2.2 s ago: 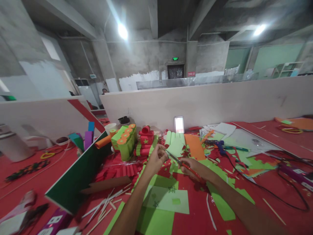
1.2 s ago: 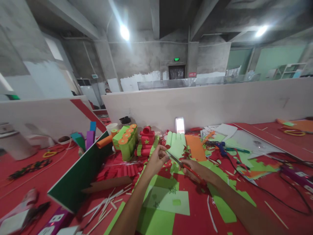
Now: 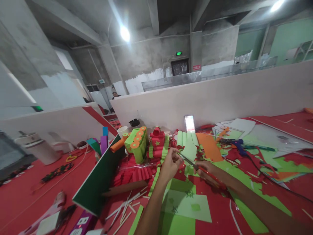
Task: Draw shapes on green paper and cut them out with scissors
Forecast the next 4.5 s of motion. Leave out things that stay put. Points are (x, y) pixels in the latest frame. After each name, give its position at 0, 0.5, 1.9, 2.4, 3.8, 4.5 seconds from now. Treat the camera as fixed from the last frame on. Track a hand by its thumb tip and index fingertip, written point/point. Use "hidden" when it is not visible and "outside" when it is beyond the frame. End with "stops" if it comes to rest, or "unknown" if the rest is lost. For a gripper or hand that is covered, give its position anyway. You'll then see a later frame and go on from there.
light green paper offcut: (189, 151) (187, 152) (185, 157) (184, 156) (189, 161) (201, 169)

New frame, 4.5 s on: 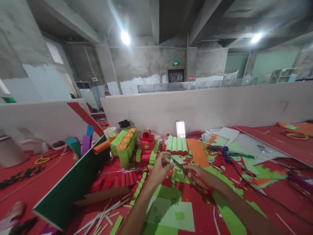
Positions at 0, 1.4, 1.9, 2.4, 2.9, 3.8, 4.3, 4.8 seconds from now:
red and yellow scissors: (187, 172) (192, 163) (192, 163) (193, 160) (191, 162) (189, 168) (187, 171) (187, 171)
small green paper star: (170, 159) (173, 163) (184, 171) (184, 170) (177, 164) (169, 159) (172, 159) (172, 158)
left hand: (174, 164)/(170, 155) (177, 166)/(173, 163) (186, 174)/(183, 172) (183, 168)/(183, 173) (179, 164)/(178, 169) (169, 156)/(168, 160) (175, 159)/(173, 164) (174, 159)/(173, 164)
right hand: (184, 174)/(185, 179) (189, 166)/(187, 167) (185, 172)/(185, 162) (186, 170)/(186, 160) (186, 166)/(186, 164) unknown

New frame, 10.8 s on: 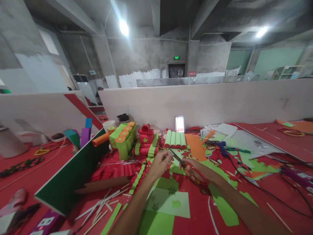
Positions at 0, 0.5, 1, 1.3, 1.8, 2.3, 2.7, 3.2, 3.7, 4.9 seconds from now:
red and yellow scissors: (185, 166) (185, 165) (184, 165) (183, 165) (181, 166) (181, 167) (186, 156) (193, 162) (181, 159) (181, 159)
small green paper star: (172, 155) (172, 156) (172, 156) (172, 156) (172, 155) (172, 156) (173, 157) (177, 159) (179, 167) (181, 164)
left hand: (173, 154)/(172, 162) (172, 154)/(173, 161) (173, 154)/(173, 161) (173, 154)/(173, 161) (173, 154)/(172, 163) (173, 154)/(172, 163) (174, 156)/(174, 163) (178, 161)/(175, 164) (181, 169)/(178, 173) (181, 166)/(179, 169)
right hand: (185, 166)/(181, 171) (183, 165)/(181, 170) (182, 164)/(178, 168) (182, 164)/(177, 168) (181, 164)/(176, 168) (180, 163)/(176, 169) (182, 159)/(182, 159) (195, 167)/(191, 163) (183, 166)/(183, 166) (183, 167)/(183, 169)

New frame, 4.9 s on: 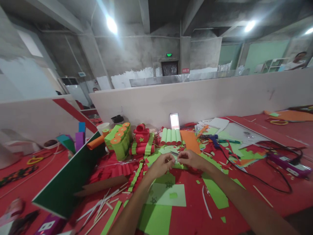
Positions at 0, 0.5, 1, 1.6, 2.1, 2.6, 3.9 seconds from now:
left hand: (176, 161)/(175, 164) (176, 162)/(175, 165) (174, 167)/(174, 169) (174, 167)/(174, 168) (174, 166)/(174, 168) (179, 167)/(178, 163) (173, 169)/(173, 168)
right hand: (178, 162)/(178, 163) (178, 163)/(178, 164) (178, 166)/(177, 163) (178, 165)/(176, 161) (179, 165)/(176, 161) (178, 166)/(179, 159) (177, 169)/(176, 163)

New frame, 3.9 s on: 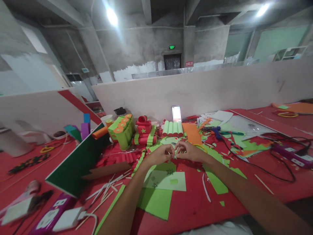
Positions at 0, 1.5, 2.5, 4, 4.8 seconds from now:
red and yellow scissors: (176, 143) (176, 143) (185, 147) hidden (209, 146)
light green paper offcut: (172, 142) (172, 142) (172, 142) (172, 142) (179, 152)
small green paper star: (175, 152) (158, 181) (160, 183) stops
dark pen: hidden (161, 148) (160, 139) (192, 136) (188, 139)
left hand: (174, 157)/(174, 156) (163, 151)/(161, 152) (159, 144)/(159, 140) (166, 151)/(168, 149) (170, 144)/(172, 141)
right hand: (177, 157)/(176, 151) (162, 185)/(160, 180) (186, 147)/(182, 144) (189, 130)/(194, 136) (180, 144)/(184, 141)

